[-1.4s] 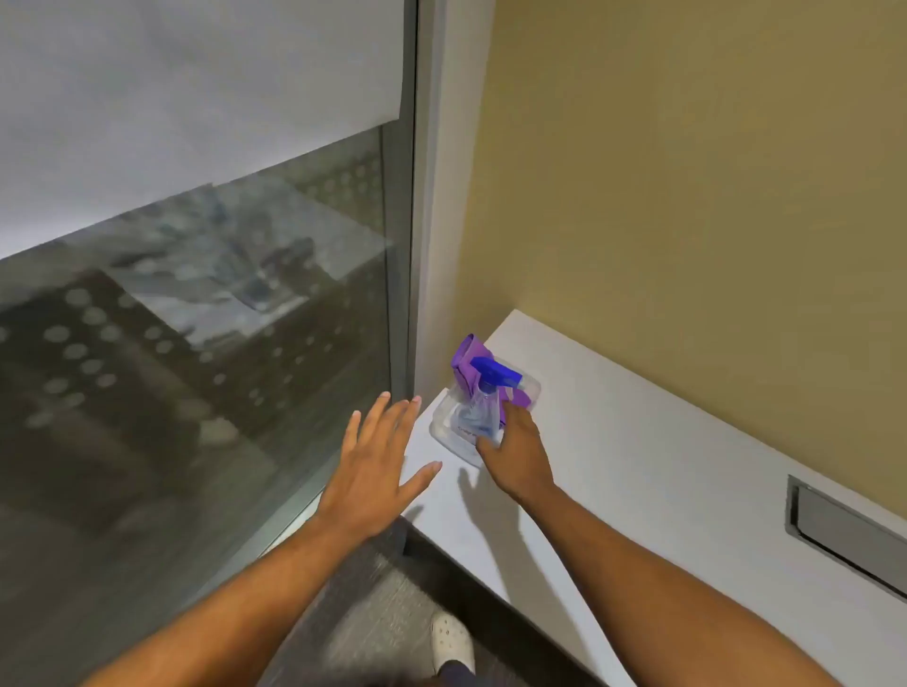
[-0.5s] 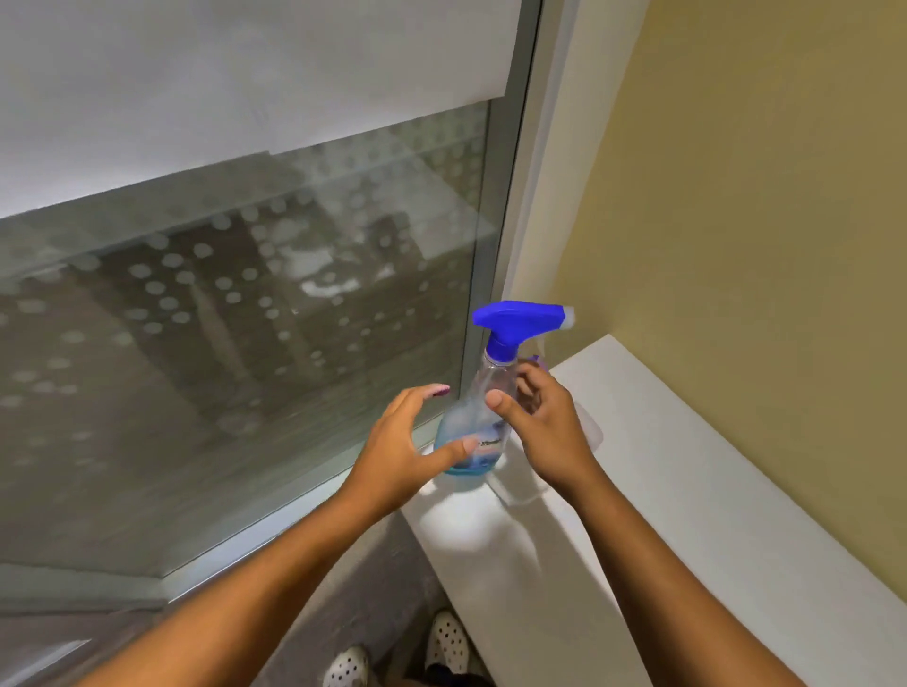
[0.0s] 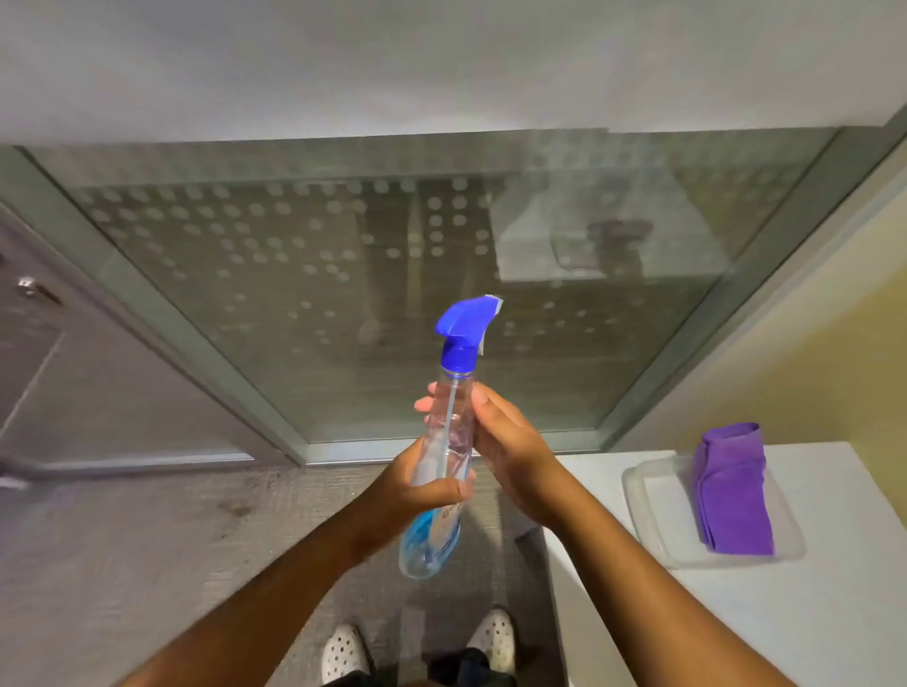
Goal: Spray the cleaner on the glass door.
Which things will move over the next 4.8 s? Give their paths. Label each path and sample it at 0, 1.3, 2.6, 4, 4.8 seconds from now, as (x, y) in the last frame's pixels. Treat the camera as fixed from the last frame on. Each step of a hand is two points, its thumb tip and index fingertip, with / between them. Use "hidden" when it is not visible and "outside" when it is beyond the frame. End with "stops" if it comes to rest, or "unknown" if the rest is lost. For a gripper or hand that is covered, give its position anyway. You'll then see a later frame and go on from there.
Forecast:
clear spray bottle with blue nozzle: (446, 446) outside outside outside hidden
left hand: (474, 491)/(470, 457) outside outside unknown
right hand: (465, 383)/(431, 386) outside outside unknown

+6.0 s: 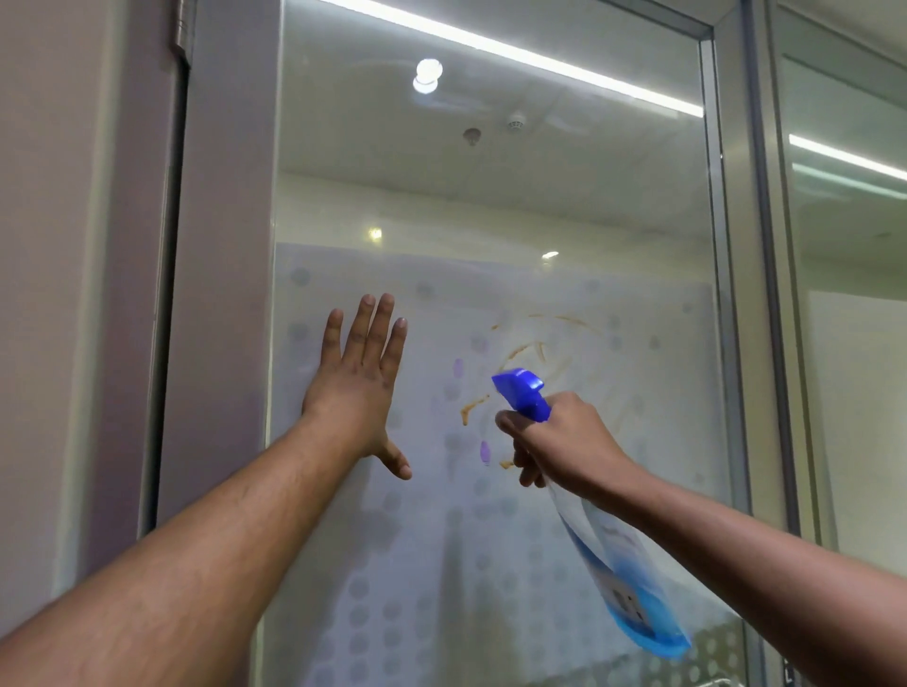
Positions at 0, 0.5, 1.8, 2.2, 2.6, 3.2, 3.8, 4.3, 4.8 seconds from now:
clear spray bottle with blue nozzle: (584, 517) (665, 567) (605, 396) (629, 403) (675, 434) (654, 447) (601, 509) outside outside
left hand: (419, 467)/(387, 310) (420, 466)/(388, 311) (417, 466)/(387, 310) (420, 466)/(386, 310) (422, 465)/(386, 309) (422, 465)/(385, 308) (425, 470)/(387, 309) (429, 479)/(395, 308) (710, 674)/(621, 499)
right hand: (509, 423)/(518, 449) (547, 493)/(585, 510) (512, 323)/(526, 345) (551, 328)/(564, 347) (611, 339)/(619, 359) (610, 349)/(612, 371) (575, 401)/(581, 424) (620, 558)/(632, 585) outside

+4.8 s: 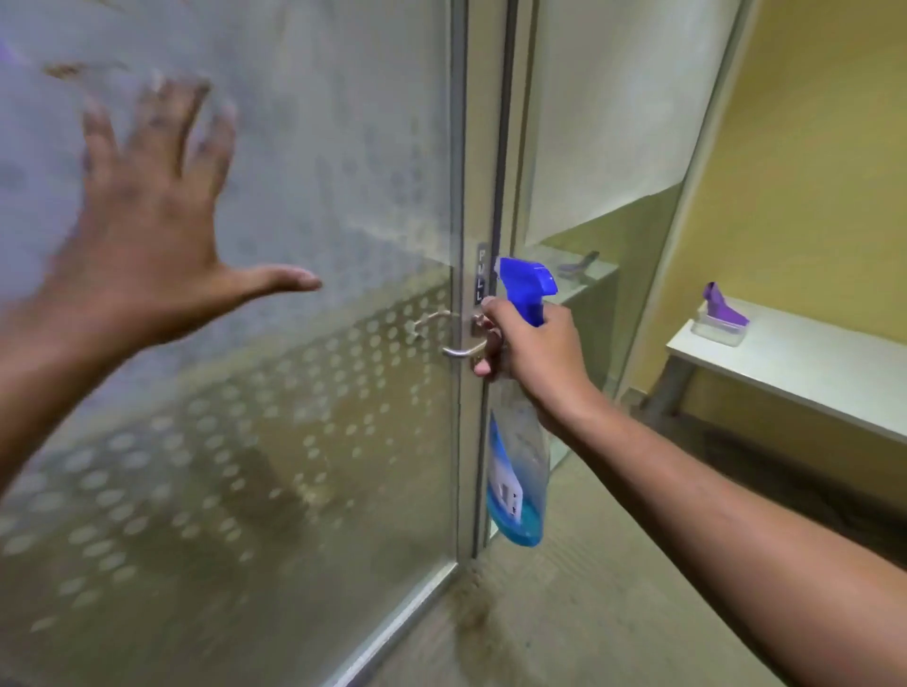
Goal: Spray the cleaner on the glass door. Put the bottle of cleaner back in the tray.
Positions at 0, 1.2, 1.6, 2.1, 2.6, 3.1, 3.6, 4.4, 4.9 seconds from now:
clear spray bottle with blue nozzle: (519, 411) (725, 424) (715, 370) (715, 356) (743, 317) (752, 297) (776, 295) (774, 305) (777, 310)
left hand: (337, 281)/(245, 106) (741, 437)/(738, 411) (733, 371)/(725, 361) (722, 350)/(719, 349) (751, 316)/(744, 311) (764, 302)/(759, 295) (760, 318)/(755, 305) (739, 334)/(738, 328) (740, 335)/(737, 330)
right hand: (486, 307)/(488, 341) (717, 384)/(727, 368) (716, 337)/(718, 335) (714, 322)/(711, 326) (742, 288)/(739, 289) (754, 279)/(758, 276) (778, 287)/(786, 284) (775, 300)/(782, 295) (776, 305)/(785, 301)

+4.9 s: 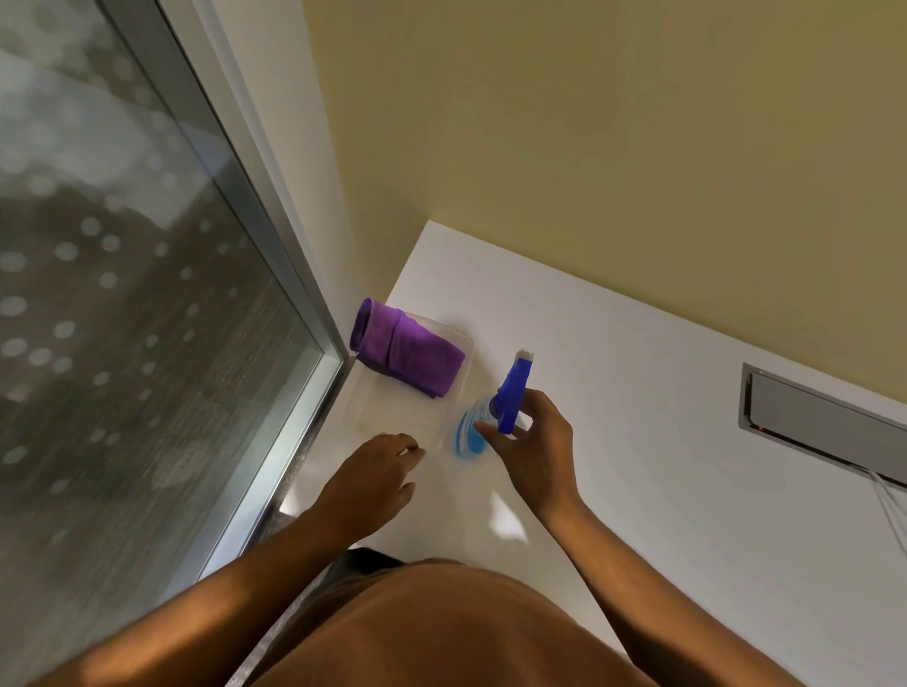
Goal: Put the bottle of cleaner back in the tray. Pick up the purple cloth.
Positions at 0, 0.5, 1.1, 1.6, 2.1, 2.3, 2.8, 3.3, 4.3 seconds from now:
purple cloth: (407, 348) (407, 348) (416, 352) (370, 349) (334, 428) (329, 452) (322, 638) outside hidden
left hand: (417, 481)/(421, 444) (382, 387)/(368, 347) (381, 347)/(375, 359) (344, 338)/(352, 339) (289, 439)/(298, 396) (293, 495)/(294, 413) outside/(244, 666) outside unknown
right hand: (480, 426)/(504, 393) (474, 439)/(511, 379) (561, 415)/(568, 376) (376, 420)/(389, 374) (341, 411)/(334, 399) (335, 424)/(313, 425) (343, 552)/(324, 548) outside unknown

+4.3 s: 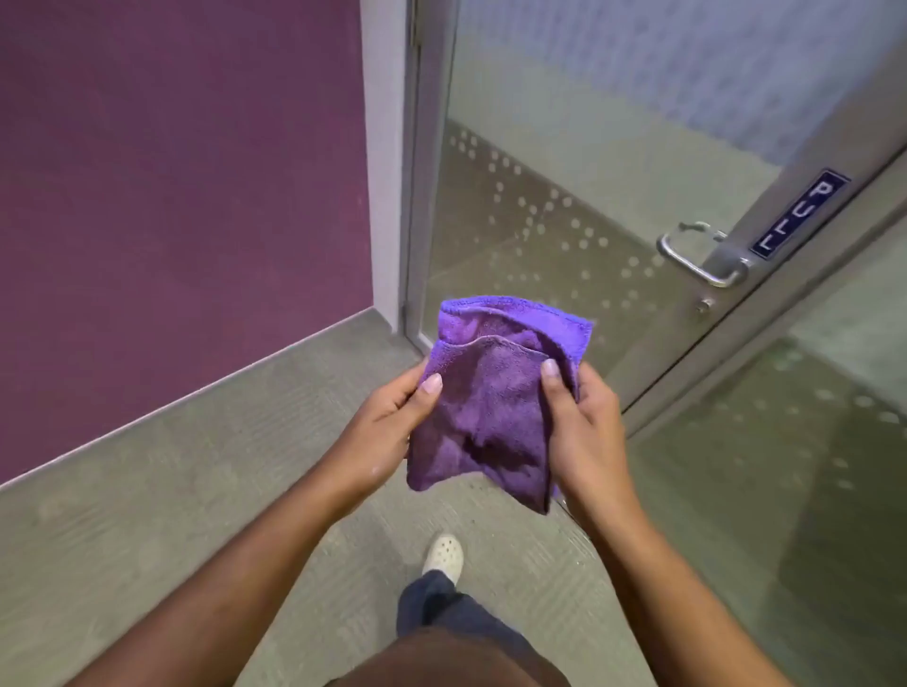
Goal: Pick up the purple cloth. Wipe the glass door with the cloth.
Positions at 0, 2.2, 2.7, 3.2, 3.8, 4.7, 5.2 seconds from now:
purple cloth: (493, 397) outside outside outside outside outside outside
left hand: (441, 377)/(469, 361) outside outside outside outside outside outside

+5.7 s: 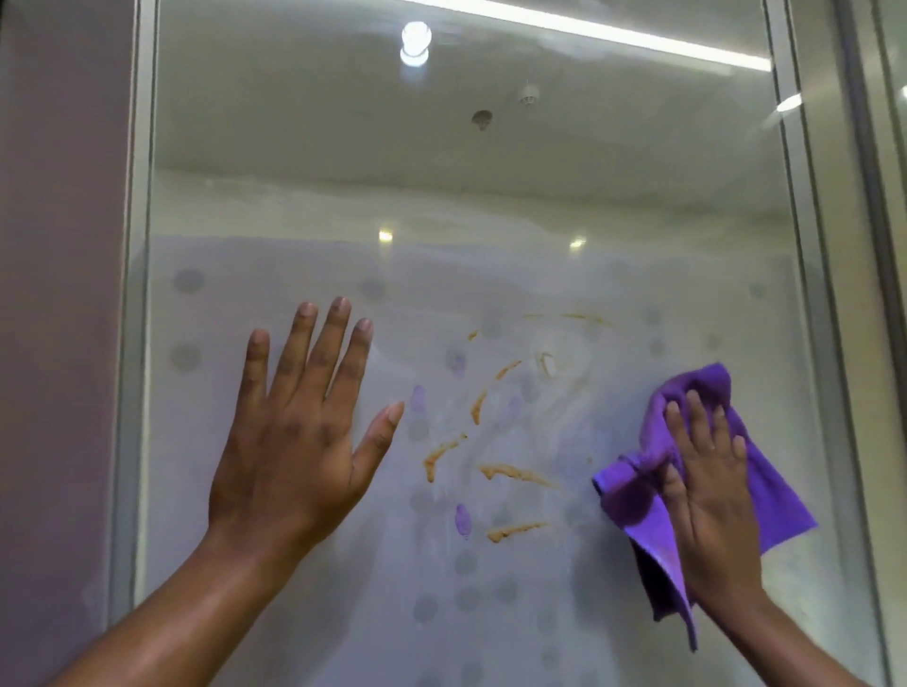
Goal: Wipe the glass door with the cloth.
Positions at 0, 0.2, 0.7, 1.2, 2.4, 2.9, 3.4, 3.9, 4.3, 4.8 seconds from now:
purple cloth: (697, 496) (719, 533) (678, 354) (716, 409) (678, 654) outside outside (596, 651) outside outside
left hand: (385, 401)/(352, 320) (379, 404)/(350, 323) (398, 424)/(379, 337) (407, 433)/(393, 343) (400, 427)/(391, 348) stops
right hand: (663, 462)/(673, 407) (687, 499)/(684, 437) (658, 319)/(668, 273) (702, 377)/(731, 333) (651, 627)/(642, 565) outside/(505, 634) outside (537, 651)/(550, 569) outside outside

